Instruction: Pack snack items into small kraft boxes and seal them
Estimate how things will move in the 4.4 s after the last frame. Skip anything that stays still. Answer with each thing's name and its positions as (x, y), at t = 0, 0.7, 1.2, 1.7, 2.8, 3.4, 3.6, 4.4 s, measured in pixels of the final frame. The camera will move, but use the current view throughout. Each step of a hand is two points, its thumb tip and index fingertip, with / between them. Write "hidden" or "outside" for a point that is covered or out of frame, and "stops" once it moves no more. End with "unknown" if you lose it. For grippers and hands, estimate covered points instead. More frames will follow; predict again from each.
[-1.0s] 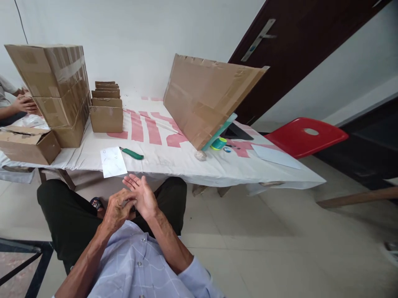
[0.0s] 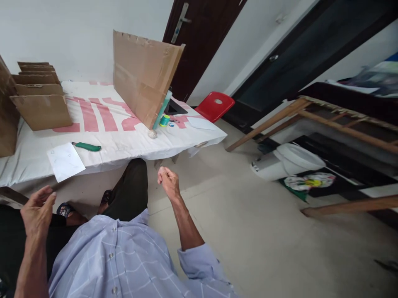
white paper slip: (65, 161) (65, 161) (65, 161) (63, 166) (79, 181) (85, 186) (86, 182) (88, 189)
left hand: (57, 192)/(50, 187) (56, 192)/(49, 189) (55, 187)/(49, 189) (66, 179)/(64, 185) (79, 193)/(77, 196) (75, 186)/(74, 188) (80, 187)/(78, 188) (80, 194)/(79, 193)
right hand: (159, 167)/(159, 178) (182, 177)/(178, 177) (171, 176)/(170, 178) (103, 159)/(104, 157) (82, 178)/(85, 179) (92, 180)/(102, 183) (96, 177)/(105, 180) (96, 183)/(105, 187)

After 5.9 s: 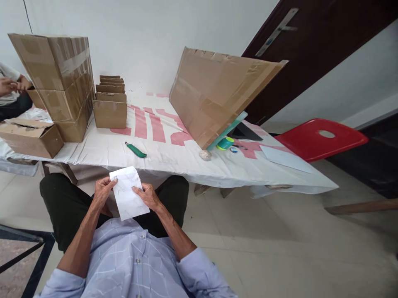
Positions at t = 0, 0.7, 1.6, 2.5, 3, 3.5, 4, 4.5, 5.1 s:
white paper slip: (129, 193) (128, 193) (127, 192) (164, 153) (168, 152) (167, 158) stops
small kraft box with torn flaps: (31, 138) (31, 138) (31, 138) (31, 138) (31, 138) (31, 138) (31, 138) (34, 143) (88, 151)
left hand: (119, 180)/(117, 184) (120, 181)/(117, 185) (116, 178)/(117, 179) (120, 179)/(118, 181) (121, 180)/(119, 182) (120, 185)/(118, 187) (88, 170)/(78, 163) (55, 147)/(48, 142) (69, 148)/(61, 143)
right hand: (132, 188)/(135, 193) (132, 188)/(133, 193) (133, 187)/(139, 195) (171, 150)/(175, 146) (165, 158)/(165, 154) (140, 158)/(140, 156) (142, 158)/(142, 154) stops

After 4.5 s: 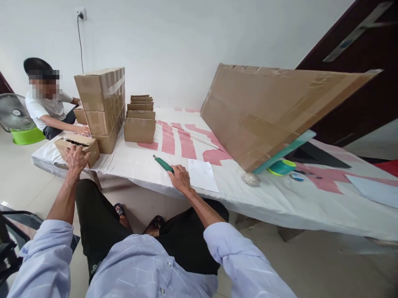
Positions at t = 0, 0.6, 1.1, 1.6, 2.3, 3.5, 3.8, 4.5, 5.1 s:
green utility knife: (164, 164) (164, 164) (161, 163) hidden hidden hidden (170, 173) hidden hidden
small kraft box with torn flaps: (78, 150) (119, 160) (136, 164) (137, 165) (145, 167) (147, 165) (145, 166) stops
left hand: (92, 154)/(87, 149) (104, 156)/(97, 151) (120, 175)/(114, 166) (125, 178)/(117, 167) (133, 186)/(123, 166) (135, 185)/(127, 165) (136, 184)/(126, 165) (145, 183)/(134, 163) (145, 183)/(134, 162)
right hand: (170, 171)/(169, 167) (170, 171)/(169, 166) (156, 160)/(156, 154) (158, 159)/(156, 160) (170, 161)/(167, 163) (173, 161)/(169, 162) (172, 155)/(170, 151) (137, 162)/(138, 163) (138, 162)/(138, 162)

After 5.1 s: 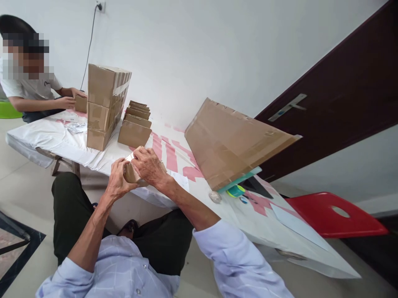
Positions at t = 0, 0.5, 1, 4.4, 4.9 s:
small kraft box with torn flaps: (139, 170) (139, 170) (139, 171) hidden (124, 161)
right hand: (134, 163)/(133, 164) (134, 162)/(133, 164) (136, 160)/(134, 163) (177, 167)/(177, 168) (176, 168)/(174, 169)

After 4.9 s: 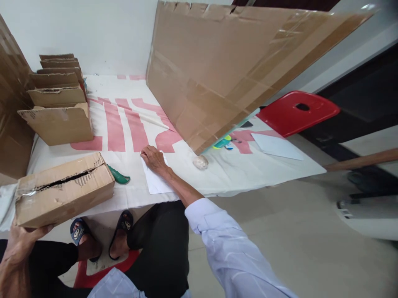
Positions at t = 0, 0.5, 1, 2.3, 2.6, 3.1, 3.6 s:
small kraft box with torn flaps: (65, 190) (72, 189) (79, 190) (87, 192) (87, 192) (74, 202) (66, 209)
left hand: (50, 219)/(37, 202) (54, 220)/(37, 196) (59, 228)/(41, 196) (50, 231)/(36, 193) (49, 231)/(37, 193) (52, 231)/(45, 206) (54, 229)/(46, 202)
right hand: (142, 154)/(141, 155) (143, 158)/(142, 158) (138, 162)/(135, 161) (122, 183)/(119, 180) (123, 178)/(120, 176) (94, 166)/(91, 161) (29, 197)/(37, 205)

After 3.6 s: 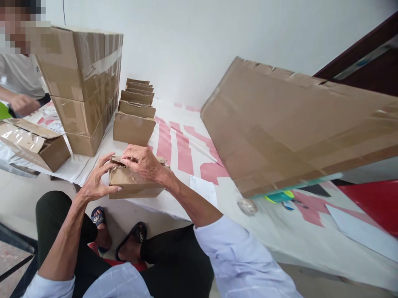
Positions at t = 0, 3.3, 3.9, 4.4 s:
green utility knife: (172, 180) (172, 180) (172, 180) (177, 167)
small kraft box with torn flaps: (137, 178) hidden (140, 170) (139, 172)
right hand: (122, 158)/(121, 166) (237, 189)/(242, 186) (166, 178)/(167, 175) (181, 171)/(178, 174)

